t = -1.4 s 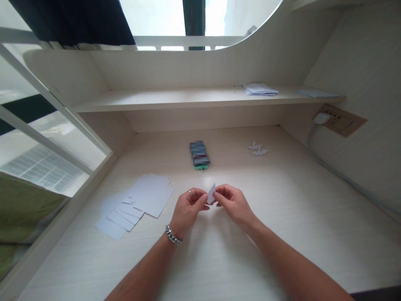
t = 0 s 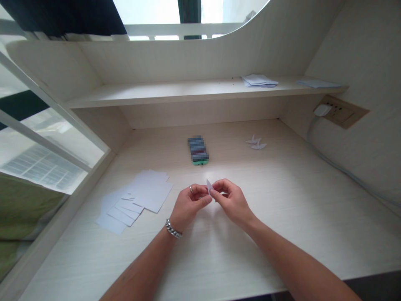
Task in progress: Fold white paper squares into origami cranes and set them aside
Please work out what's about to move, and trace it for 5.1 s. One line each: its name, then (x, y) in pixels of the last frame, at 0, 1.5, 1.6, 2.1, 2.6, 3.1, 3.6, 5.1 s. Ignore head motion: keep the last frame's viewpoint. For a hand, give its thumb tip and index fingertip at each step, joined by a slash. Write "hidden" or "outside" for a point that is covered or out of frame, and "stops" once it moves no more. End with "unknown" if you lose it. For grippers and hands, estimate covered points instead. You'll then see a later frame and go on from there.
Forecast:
partly folded white origami paper: (209, 188) (210, 196) (212, 199) (211, 198) (211, 196) (210, 196) (210, 197) (212, 202)
left hand: (212, 197)/(208, 194) (209, 193)/(208, 193) (211, 194)/(209, 196) (209, 192)/(208, 190) (208, 192)/(208, 189) (208, 193)/(206, 183) (209, 193)/(208, 184) (211, 197)/(209, 186)

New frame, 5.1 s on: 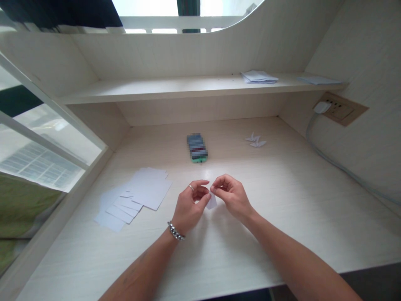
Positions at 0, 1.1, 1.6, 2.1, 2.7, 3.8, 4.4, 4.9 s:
partly folded white origami paper: (211, 199) (204, 197) (205, 194) (204, 197) (202, 197) (203, 196) (208, 191) (206, 189)
left hand: (210, 194)/(208, 184) (205, 186)/(202, 189) (208, 193)/(205, 199) (206, 188)/(203, 196) (202, 183)/(203, 191) (200, 181)/(200, 187) (208, 190)/(207, 184) (208, 189)/(205, 184)
right hand: (211, 187)/(214, 187) (202, 196)/(207, 202) (204, 198)/(210, 206) (204, 193)/(208, 201) (203, 194)/(208, 203) (204, 195)/(210, 202) (210, 189)/(208, 186) (208, 191)/(206, 185)

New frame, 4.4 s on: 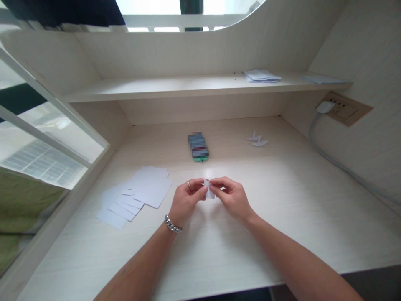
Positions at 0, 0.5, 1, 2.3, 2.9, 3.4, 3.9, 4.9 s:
left hand: (209, 188)/(208, 183) (209, 188)/(206, 182) (206, 185)/(205, 187) (207, 185)/(201, 180) (209, 187)/(201, 178) (211, 189)/(202, 179) (211, 189)/(204, 181) (205, 183)/(205, 192)
right hand: (211, 187)/(209, 185) (209, 190)/(207, 184) (208, 192)/(211, 190) (206, 190)/(213, 198) (208, 187)/(211, 192) (208, 187)/(210, 192) (208, 186)/(211, 193) (206, 192)/(212, 199)

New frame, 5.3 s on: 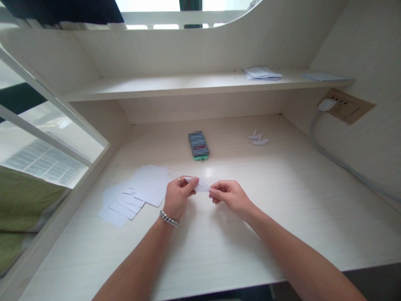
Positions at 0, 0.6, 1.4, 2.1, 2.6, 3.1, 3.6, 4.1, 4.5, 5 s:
partly folded white origami paper: (201, 186) (205, 188) (209, 189) (213, 184) (213, 182) (214, 182) (217, 181) (213, 187) (208, 185) (210, 185)
left hand: (200, 179)/(198, 181) (209, 185)/(207, 188) (207, 186)/(201, 182) (211, 189)/(205, 188) (211, 186)/(204, 184) (210, 186)/(205, 184) (205, 180)/(206, 183) (211, 186)/(210, 192) (206, 183)/(206, 190) (209, 184)/(208, 192)
right hand: (207, 191)/(210, 195) (208, 188)/(210, 186) (212, 189)/(210, 185) (208, 187)/(205, 185) (215, 177)/(211, 182) (213, 179)/(211, 182) (217, 177)/(218, 182) (210, 186)/(213, 180) (209, 185)/(212, 193) (211, 182)/(212, 189)

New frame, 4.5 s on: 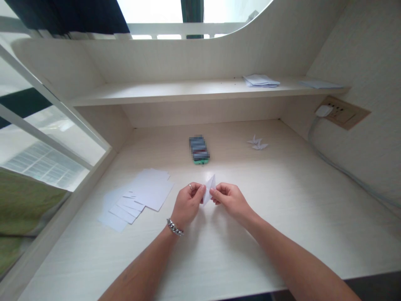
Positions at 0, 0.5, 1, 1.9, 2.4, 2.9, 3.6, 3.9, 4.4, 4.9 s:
left hand: (206, 187)/(206, 194) (210, 188)/(209, 196) (213, 191)/(210, 194) (213, 192)/(210, 190) (210, 187)/(207, 188) (214, 190)/(210, 193) (214, 192)/(211, 196) (213, 190)/(211, 196) (211, 185)/(209, 181) (212, 189)/(210, 182)
right hand: (209, 189)/(213, 197) (211, 186)/(213, 193) (209, 190)/(213, 195) (215, 189)/(216, 185) (225, 178)/(225, 176) (216, 189)/(219, 194) (215, 191)/(217, 194) (214, 190)/(217, 194) (218, 185)/(219, 190) (214, 184)/(211, 180)

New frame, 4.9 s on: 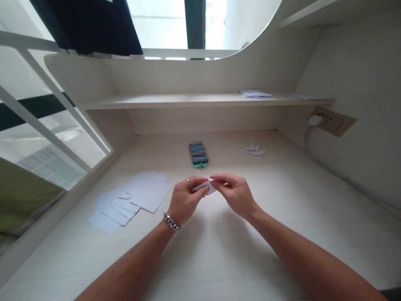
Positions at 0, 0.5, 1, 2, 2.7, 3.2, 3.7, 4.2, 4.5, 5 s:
partly folded white origami paper: (209, 186) (205, 191) (209, 197) stops
left hand: (211, 188)/(208, 182) (207, 192)/(207, 187) (212, 196)/(210, 193) (211, 198)/(208, 195) (212, 199)/(211, 198) (212, 195)/(211, 193) (211, 195)/(210, 192) stops
right hand: (212, 183)/(210, 179) (213, 190)/(208, 187) (210, 195)/(209, 193) (210, 197)/(207, 194) (212, 194)/(212, 194) (210, 194)/(211, 193) (211, 195)/(211, 193) (211, 195)/(211, 192) (210, 195)/(209, 188) (212, 195)/(213, 189)

